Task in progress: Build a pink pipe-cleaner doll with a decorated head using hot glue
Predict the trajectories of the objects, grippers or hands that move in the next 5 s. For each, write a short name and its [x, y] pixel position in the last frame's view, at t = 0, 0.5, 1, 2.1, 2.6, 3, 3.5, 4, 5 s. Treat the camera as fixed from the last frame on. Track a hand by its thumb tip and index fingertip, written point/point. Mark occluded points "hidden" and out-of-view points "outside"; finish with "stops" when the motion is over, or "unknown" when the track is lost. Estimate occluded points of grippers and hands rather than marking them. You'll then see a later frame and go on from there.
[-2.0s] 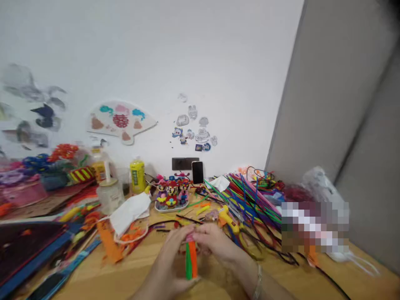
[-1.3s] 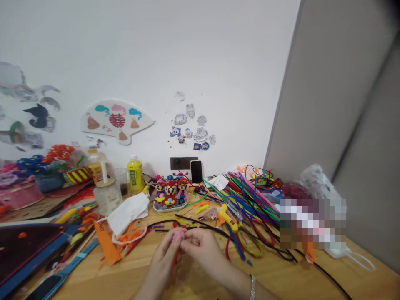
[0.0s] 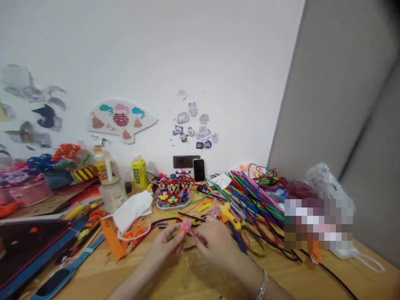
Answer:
pink-headed pipe-cleaner doll with orange and green body: [183, 232] [187, 246] [188, 241] [193, 247] [195, 247] [183, 230] [190, 242] [191, 246] [185, 234]
left hand: [188, 231]/[189, 228] [193, 246]/[197, 251] [193, 245]/[194, 242] [194, 248]/[198, 251] [194, 252]/[199, 248] [184, 234]/[187, 232] [189, 243]/[192, 246] [190, 247]/[196, 250] [186, 236]/[190, 229]
right hand: [196, 237]/[197, 244] [191, 248]/[193, 250] [192, 233]/[192, 240] [192, 240]/[197, 243] [193, 238]/[196, 242] [189, 249]/[188, 255] [195, 239]/[201, 242] [194, 244]/[198, 248] [192, 238]/[189, 224]

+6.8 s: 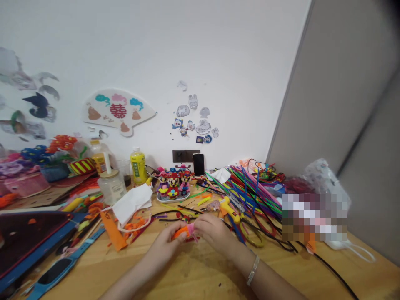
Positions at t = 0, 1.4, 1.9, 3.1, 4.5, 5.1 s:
left hand: [191, 232]/[194, 232] [188, 229]/[191, 228] [191, 228]/[194, 228] [192, 230]/[191, 234] [190, 239]/[191, 240] [190, 237]/[190, 233]
right hand: [195, 231]/[193, 234] [190, 222]/[189, 221] [193, 222]/[190, 221] [193, 231]/[195, 235] [190, 232]/[191, 233] [190, 229]/[186, 227]

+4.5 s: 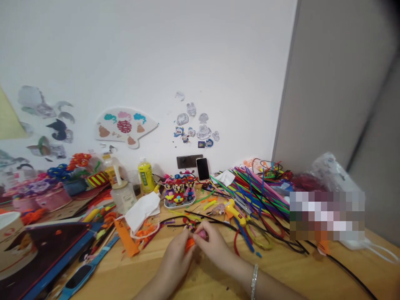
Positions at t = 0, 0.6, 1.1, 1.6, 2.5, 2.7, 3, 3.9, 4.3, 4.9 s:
pink-headed pipe-cleaner doll with orange and green body: [195, 240] [197, 236] [199, 238] [198, 237] [196, 240] [197, 240] [197, 238] [192, 232] [192, 233] [193, 235]
left hand: [196, 243]/[197, 244] [196, 241]/[196, 238] [196, 243]/[197, 244] [194, 244]/[196, 242] [196, 244]/[198, 239] [200, 245]/[205, 238] [199, 243]/[205, 238] [197, 236]/[196, 233] [197, 237]/[193, 231] [195, 236]/[196, 234]
right hand: [195, 237]/[196, 238] [195, 233]/[192, 232] [197, 236]/[194, 236] [195, 236]/[193, 232] [197, 238]/[197, 240] [198, 240]/[198, 240] [199, 241]/[194, 227] [193, 232]/[193, 236] [197, 231]/[194, 237] [199, 229]/[196, 236]

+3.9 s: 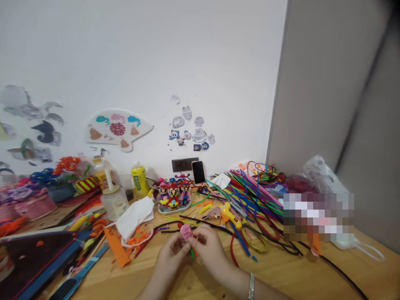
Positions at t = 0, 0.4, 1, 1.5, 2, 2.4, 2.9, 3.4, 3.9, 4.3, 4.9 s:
pink-headed pipe-cleaner doll with orange and green body: [188, 238] [187, 239] [189, 241] [190, 247] [193, 247] [193, 243] [188, 236] [186, 235] [187, 236] stops
yellow hot glue gun: [227, 213] [227, 213] [227, 213] [227, 213] [227, 213] [227, 213] [224, 212] [223, 202] [225, 201] [227, 201] [223, 200]
left hand: [192, 242]/[191, 239] [192, 243]/[189, 236] [191, 243]/[192, 240] [195, 243]/[193, 248] [194, 249]/[197, 247] [192, 244]/[194, 241] [188, 238]/[188, 237] [186, 235]/[185, 237] [186, 236]/[186, 237] stops
right hand: [188, 238]/[188, 242] [192, 237]/[190, 243] [194, 235]/[191, 243] [195, 237]/[193, 244] [195, 235]/[195, 241] [207, 218]/[206, 220] [222, 219]/[229, 213] [227, 210]/[229, 204] [229, 209]/[230, 204] [230, 208]/[233, 204] [230, 204]/[227, 198]

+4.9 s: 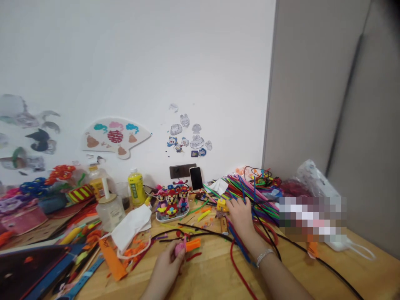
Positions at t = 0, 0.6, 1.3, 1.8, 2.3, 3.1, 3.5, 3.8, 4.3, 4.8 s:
yellow hot glue gun: [222, 206] [227, 204] [213, 216] [223, 209] [229, 212] [218, 215] [210, 218] [210, 218] [204, 236] [194, 262]
left hand: [187, 246]/[187, 247] [188, 248]/[188, 247] [190, 246]/[188, 247] [190, 247]/[189, 247] [190, 248]/[189, 246] [189, 245]/[188, 245] [189, 246]/[189, 242] [191, 249]/[192, 245] [190, 248]/[190, 250] [190, 248]/[187, 258]
right hand: [228, 210]/[226, 204] [227, 211]/[229, 208] [216, 222]/[218, 218] [229, 210]/[226, 206] [234, 215]/[233, 212] unknown

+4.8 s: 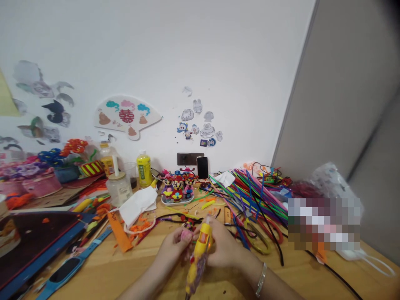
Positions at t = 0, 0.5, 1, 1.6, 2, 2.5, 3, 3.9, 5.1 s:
yellow hot glue gun: [201, 247] [214, 220] [215, 214] [217, 211] [217, 211] [217, 211] [226, 207] [238, 203] [240, 213]
left hand: [194, 233]/[191, 242] [193, 227]/[190, 235] [193, 228]/[191, 233] [193, 229]/[192, 231] [193, 230]/[193, 231] [194, 229]/[193, 231] [194, 228]/[193, 231] [194, 229]/[194, 228] [194, 235]/[194, 234]
right hand: [201, 255]/[196, 236] [215, 224]/[212, 212] [218, 218]/[217, 208] stops

